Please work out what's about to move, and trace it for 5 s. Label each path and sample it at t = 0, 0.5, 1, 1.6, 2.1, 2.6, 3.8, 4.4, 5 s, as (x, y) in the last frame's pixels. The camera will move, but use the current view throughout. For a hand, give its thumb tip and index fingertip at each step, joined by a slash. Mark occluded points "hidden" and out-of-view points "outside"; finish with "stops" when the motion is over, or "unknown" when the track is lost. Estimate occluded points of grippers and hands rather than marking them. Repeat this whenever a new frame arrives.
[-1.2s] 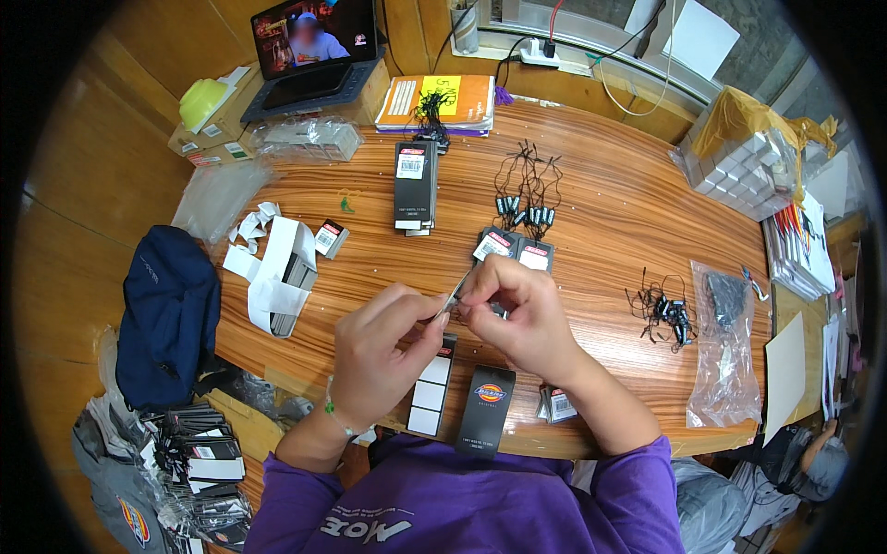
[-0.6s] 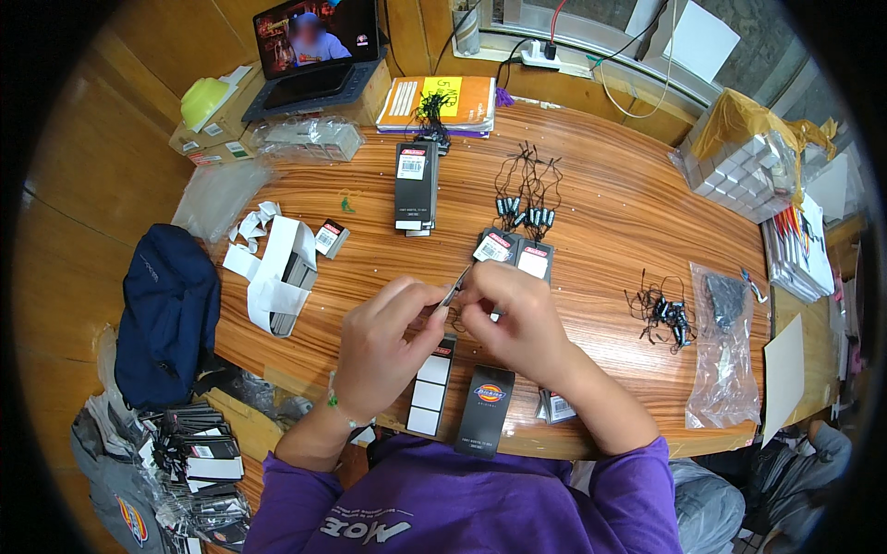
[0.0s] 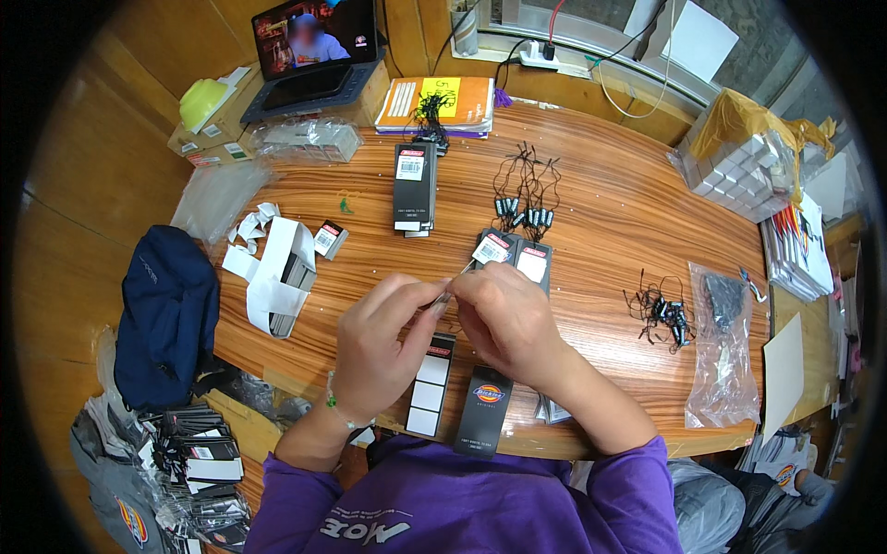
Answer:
black hang tag with barcode label: (442, 298) (452, 314) (451, 314) (466, 321) (478, 326) (527, 293) hidden hidden hidden
black tag with white panels: (430, 386) (430, 386) (430, 386) (430, 386) (430, 386) (431, 385) (447, 338) (452, 351) (413, 307)
black string with plastic seal: hidden hidden hidden (467, 322) (525, 288) (573, 240) hidden hidden hidden
left hand: (434, 307)/(439, 287) (440, 311)/(440, 285) (438, 308)/(440, 284) (440, 322)/(457, 302) (465, 338)/(465, 302) (431, 367)/(425, 333) (442, 322)/(434, 305) (450, 330)/(441, 315) (448, 356)/(459, 337)
right hand: (461, 301)/(455, 284) (469, 296)/(472, 278) (467, 293)/(468, 280) (464, 304)/(457, 310) (595, 212)/(573, 225) (587, 239)/(573, 209) (471, 317)/(468, 291) (470, 319)/(470, 291) (509, 267)/(504, 272)

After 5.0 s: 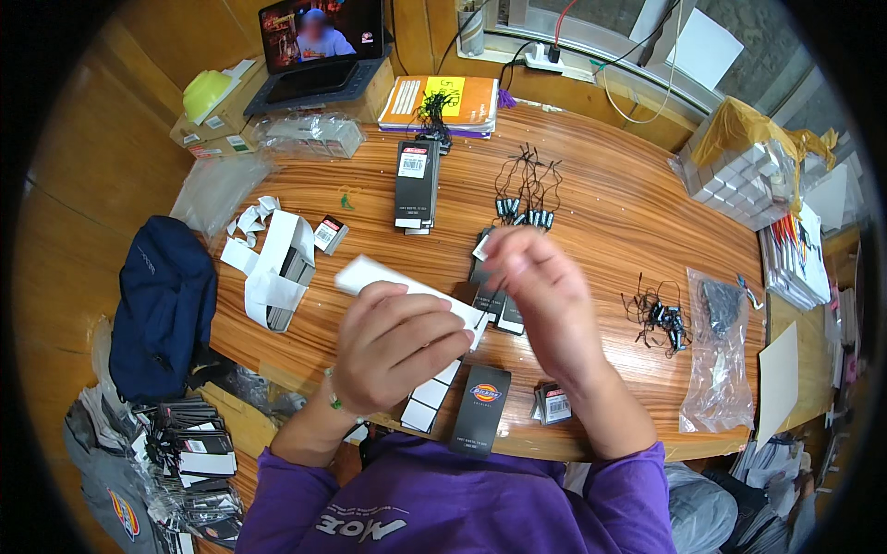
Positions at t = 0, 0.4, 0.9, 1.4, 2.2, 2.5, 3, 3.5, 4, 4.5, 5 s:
black hang tag with barcode label: hidden (477, 320) (470, 306) (448, 301) hidden hidden hidden hidden (475, 294) (509, 273) (487, 269)
black tag with white panels: (412, 298) (447, 309) (453, 281) hidden hidden hidden (430, 347) (434, 336) hidden hidden hidden
black string with plastic seal: hidden (517, 270) (508, 276) (447, 297) (448, 314) (449, 330) (450, 321) (450, 314) (481, 230) (547, 199) (542, 196)
left hand: (446, 348)/(457, 328) (430, 314)/(445, 303) (449, 302)/(438, 287) (435, 295)/(426, 294) (440, 311)/(430, 307) (445, 323)/(437, 321) (444, 314)/(441, 314) (443, 304)/(438, 303) (465, 248)/(452, 213) (490, 244)/(490, 213) (491, 239)/(489, 215)
right hand: (509, 259)/(504, 265) (598, 210)/(583, 213) (577, 237)/(563, 233) (472, 312)/(470, 274) (452, 326)/(463, 303) (455, 339)/(470, 327) (458, 334)/(465, 322) (462, 321)/(462, 307) (483, 240)/(476, 270) (552, 181)/(530, 197) (581, 153)/(558, 166)

